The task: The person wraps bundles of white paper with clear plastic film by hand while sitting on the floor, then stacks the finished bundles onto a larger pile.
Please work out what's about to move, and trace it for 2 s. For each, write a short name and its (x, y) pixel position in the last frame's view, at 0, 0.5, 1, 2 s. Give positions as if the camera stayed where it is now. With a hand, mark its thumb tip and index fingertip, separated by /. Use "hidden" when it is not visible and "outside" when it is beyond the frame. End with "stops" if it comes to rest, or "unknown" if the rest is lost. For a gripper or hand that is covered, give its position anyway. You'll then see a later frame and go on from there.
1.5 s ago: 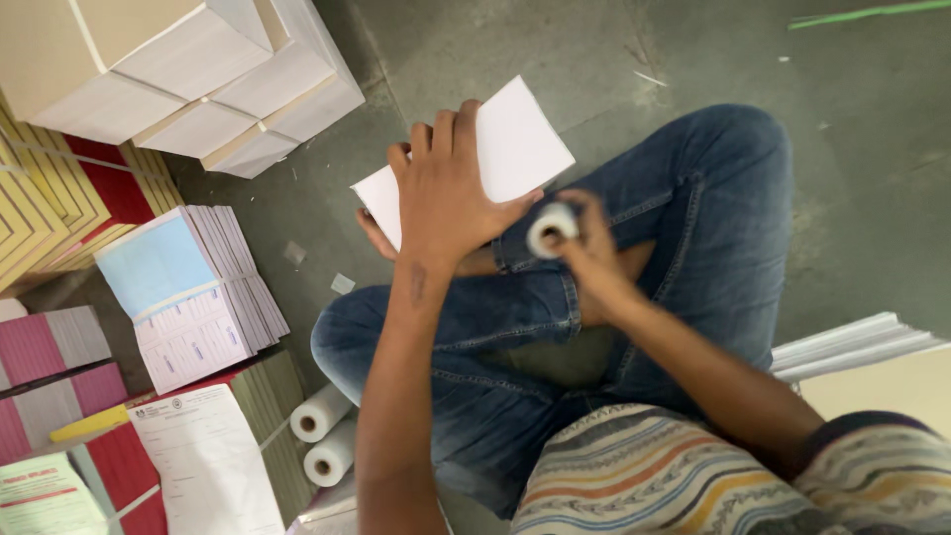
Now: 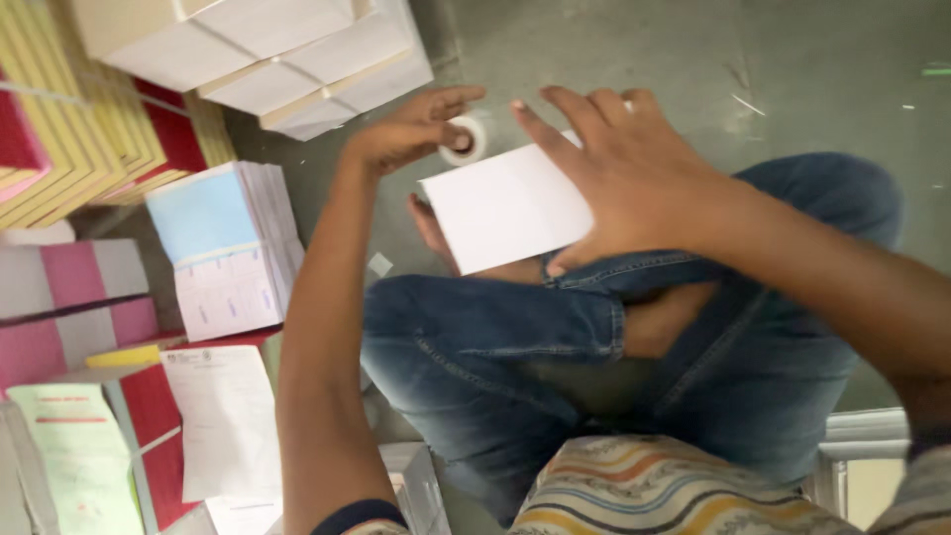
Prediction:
white paper bundle: (528, 196) (527, 191) (557, 198) (571, 208)
roll of clear plastic film: (462, 141) (453, 296) (515, 286) (624, 48)
left hand: (462, 137)/(480, 91) (455, 292)/(438, 229) (510, 276)/(507, 256) (583, 195)/(542, 180)
right hand: (555, 260)/(521, 110) (555, 246)/(554, 123) (536, 305)/(544, 273) (618, 76)/(619, 27)

